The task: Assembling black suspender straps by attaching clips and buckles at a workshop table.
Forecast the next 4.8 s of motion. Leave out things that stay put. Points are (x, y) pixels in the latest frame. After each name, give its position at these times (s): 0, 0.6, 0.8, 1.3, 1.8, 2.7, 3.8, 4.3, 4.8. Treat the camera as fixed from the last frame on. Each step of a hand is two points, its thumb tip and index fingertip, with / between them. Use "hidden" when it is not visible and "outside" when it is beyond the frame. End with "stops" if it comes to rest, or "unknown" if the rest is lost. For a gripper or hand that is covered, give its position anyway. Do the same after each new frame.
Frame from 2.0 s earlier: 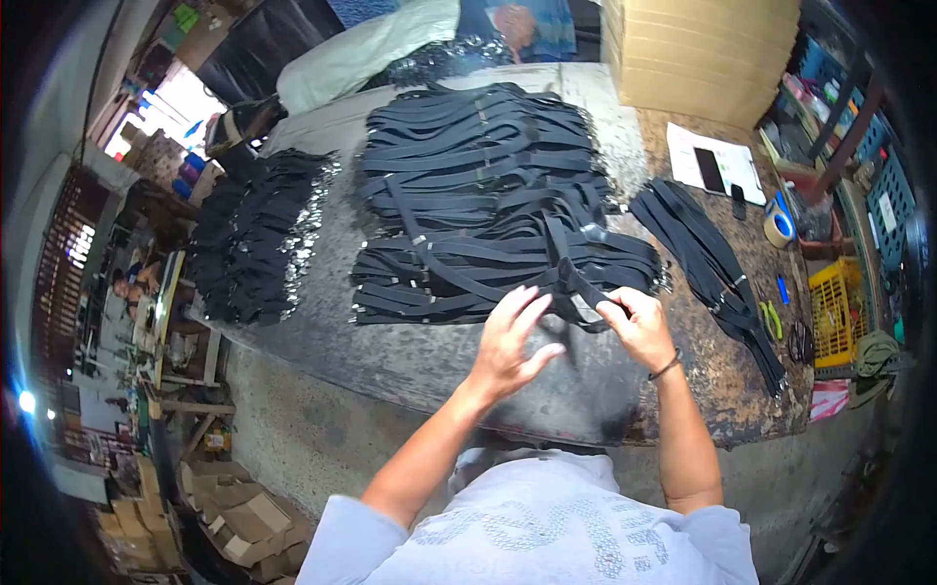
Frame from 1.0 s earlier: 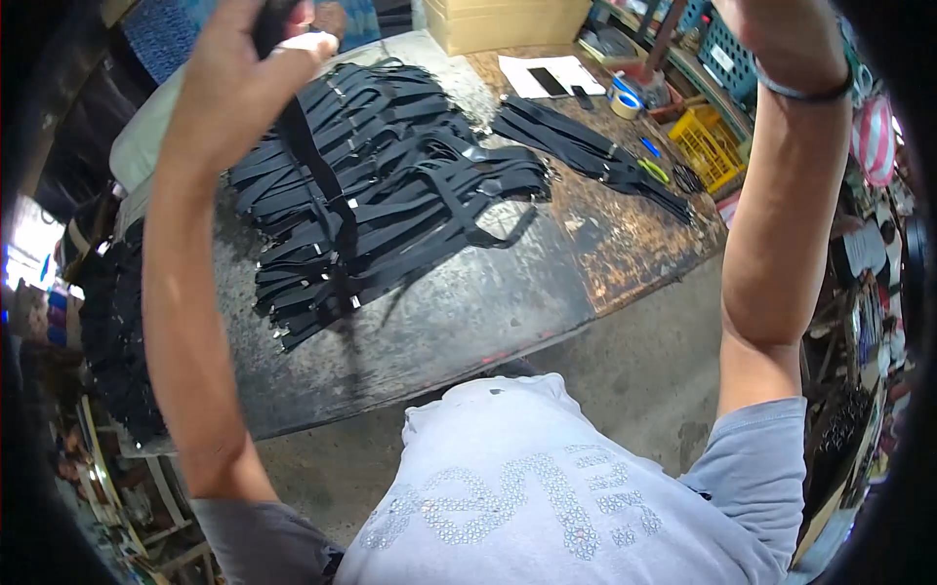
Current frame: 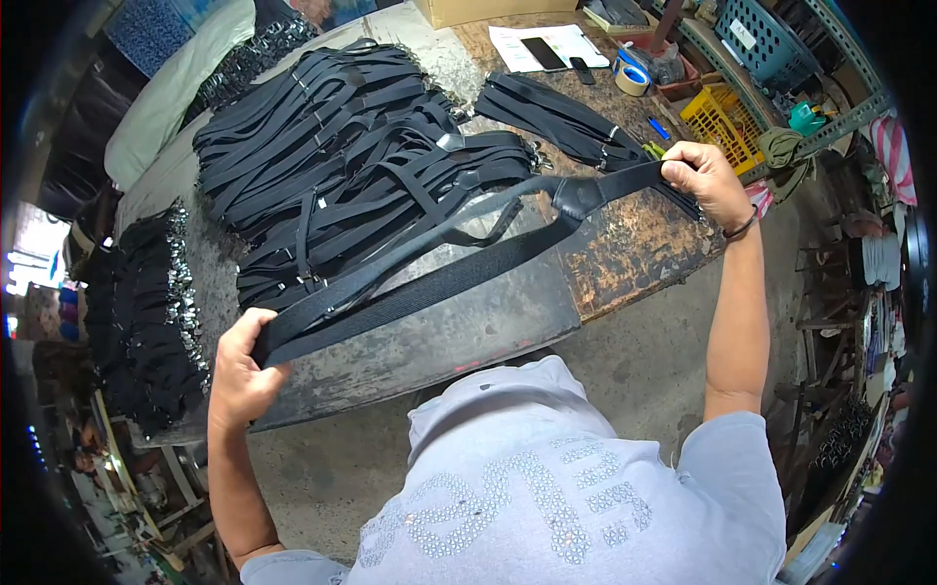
black Y-shaped suspenders: (476, 260) (236, 375) (203, 386) (275, 364) (386, 269) (481, 286) (471, 332) (466, 341) (435, 358)
left hand: (282, 359)/(280, 327) (166, 392)/(143, 374) (170, 380)/(158, 358) (207, 382)/(194, 361) (213, 347)/(203, 334) (320, 368)/(309, 355) (352, 394)/(334, 369) (399, 375)/(394, 356) (400, 366)/(401, 367)
right hand: (661, 168)/(664, 176) (472, 316)/(475, 276) (439, 353)/(431, 337) (391, 340)/(344, 285) (549, 258)/(526, 235) (603, 255)/(610, 248) (643, 262)/(630, 232) (512, 325)/(521, 319) (450, 350)/(446, 336)

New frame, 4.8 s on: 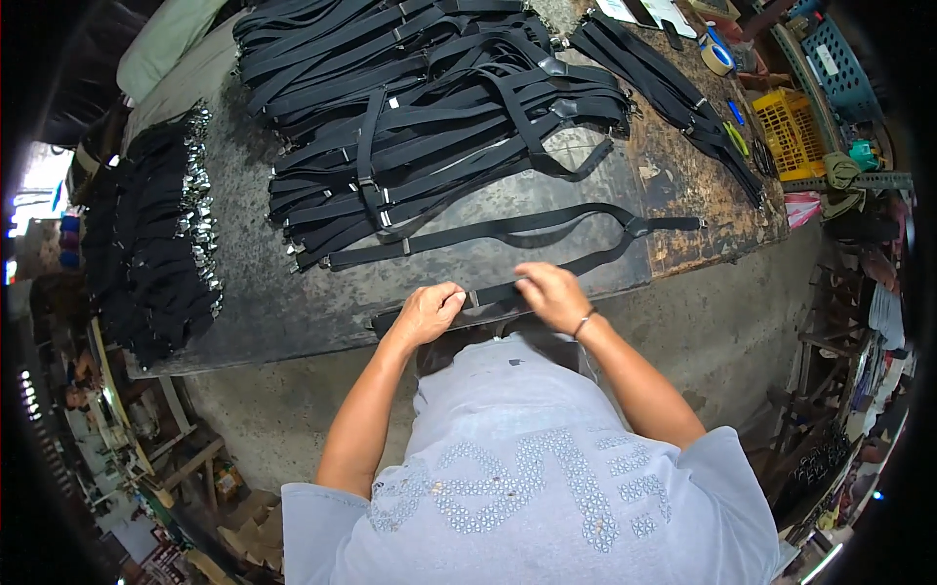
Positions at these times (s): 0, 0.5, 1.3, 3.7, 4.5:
black Y-shaped suspenders: (502, 292) (529, 278) (533, 285) (554, 277) (552, 274)
left hand: (461, 296)/(459, 298) (472, 293)/(470, 292) (474, 304)/(470, 279) (458, 320)/(445, 296) (485, 316)/(470, 277)
right hand: (521, 285)/(518, 269) (481, 297)/(480, 290) (488, 304)/(485, 278) (572, 262)/(582, 257) (579, 245)/(584, 245)

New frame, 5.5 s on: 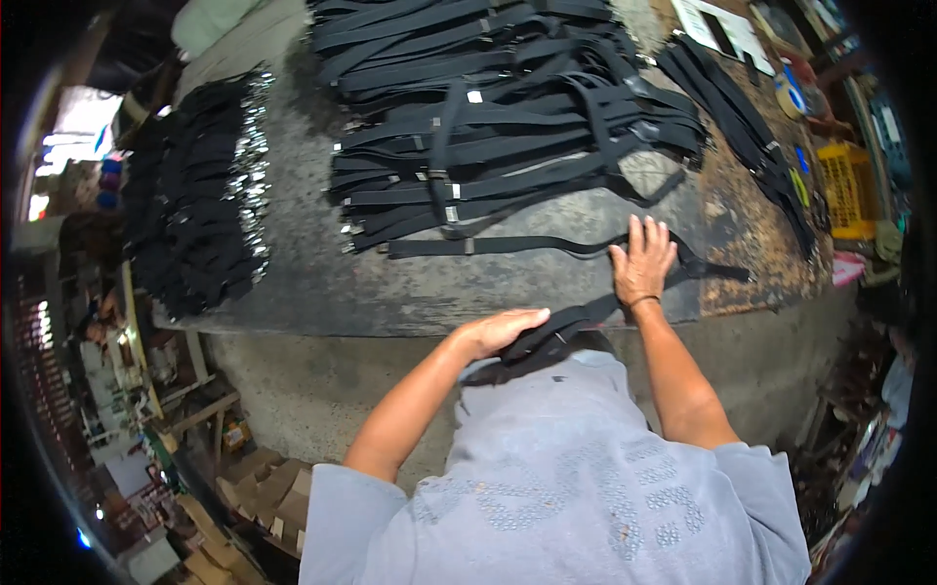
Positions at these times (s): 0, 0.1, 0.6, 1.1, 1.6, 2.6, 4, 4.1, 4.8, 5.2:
black Y-shaped suspenders: (593, 309) (596, 314) (581, 305) (569, 311) (569, 314) (581, 297) (592, 228) (593, 224) (583, 231) (597, 214)
left hand: (547, 313)/(555, 324) (547, 314)/(560, 330) (545, 326)/(558, 328) (455, 333)/(460, 339) (481, 330)/(466, 343) (457, 291)/(443, 296) (529, 243)/(527, 254) (534, 242)/(533, 256) (551, 238)/(551, 255) (560, 238)/(555, 256)

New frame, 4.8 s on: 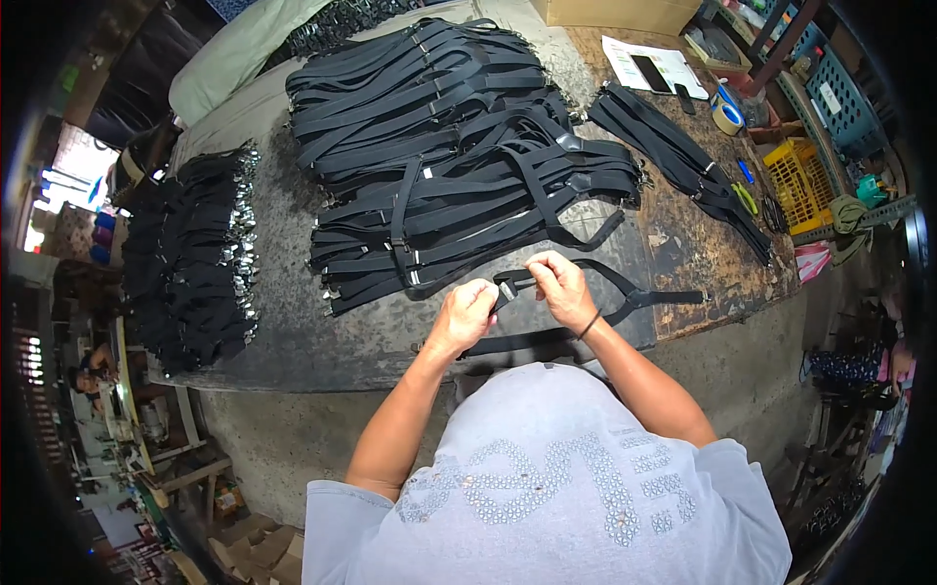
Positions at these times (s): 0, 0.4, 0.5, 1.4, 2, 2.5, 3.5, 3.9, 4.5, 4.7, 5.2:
black Y-shaped suspenders: (524, 278) (534, 261) (535, 260) (540, 262) (529, 262) (515, 284) (549, 269) (548, 268) (551, 272) (553, 273) (584, 277)
left hand: (496, 287)/(498, 303) (502, 286)/(501, 303) (503, 286)/(501, 303) (498, 312)/(495, 282) (488, 305)/(477, 289) (441, 300)/(436, 302) (504, 265)/(500, 263) (536, 280)/(534, 257) (502, 278)/(500, 264) (513, 278)/(514, 257) (560, 282)/(564, 266)
right hand: (529, 265)/(523, 268) (524, 289)/(517, 275) (522, 290)/(516, 274) (508, 306)/(498, 274) (499, 304)/(493, 274) (527, 291)/(527, 272) (563, 278)/(567, 261) (552, 275)/(554, 255) (570, 282)/(573, 265) (572, 286)/(576, 269) (634, 282)/(638, 267)

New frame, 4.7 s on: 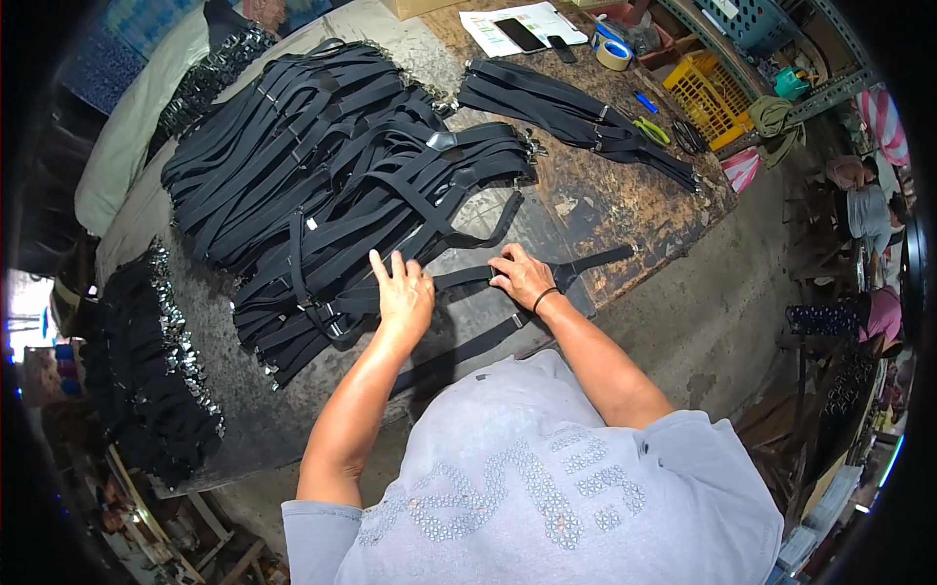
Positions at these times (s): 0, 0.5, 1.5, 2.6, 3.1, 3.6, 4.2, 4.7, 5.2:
black Y-shaped suspenders: (468, 276) (501, 270) (490, 274) (500, 274) (499, 275) (489, 276) (487, 279) (491, 276) (476, 302)
left hand: (430, 296)/(424, 275) (478, 284)/(477, 266) (480, 285)/(478, 268) (480, 288)/(481, 268) (482, 288)/(481, 272) (479, 287)/(477, 266) (471, 287)/(460, 276) (471, 281)/(457, 280) (454, 313)/(447, 316)
right hand: (493, 282)/(491, 264) (555, 257)/(555, 242) (498, 282)/(494, 264) (522, 253)/(518, 247) (546, 255)/(545, 252) (496, 278)/(509, 266) (502, 277)/(511, 271) (512, 235)/(520, 231) (486, 243)/(501, 214)

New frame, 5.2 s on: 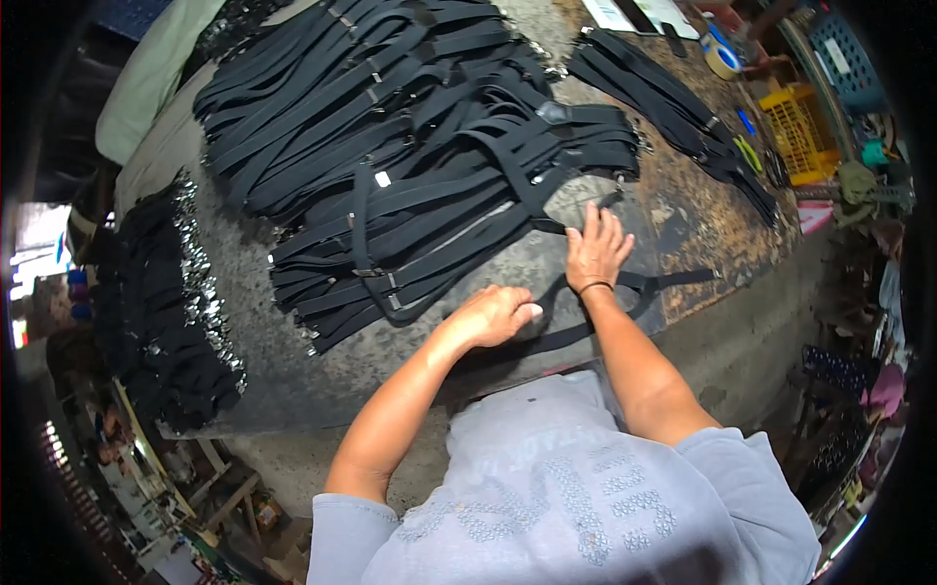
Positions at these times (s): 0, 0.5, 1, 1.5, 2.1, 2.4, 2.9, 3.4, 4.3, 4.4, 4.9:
black Y-shaped suspenders: (553, 295) (542, 298) (533, 298) (516, 301) (498, 323) (534, 287) (566, 323) (587, 315) (598, 309) (599, 308) (606, 308)
left hand: (536, 310)/(523, 308) (507, 306)/(524, 309) (516, 303)/(520, 304) (427, 348)/(431, 342) (342, 383)/(345, 389) (400, 318)/(381, 313) (463, 367)/(451, 344) (466, 371)/(466, 348) (595, 321)/(600, 306) stops

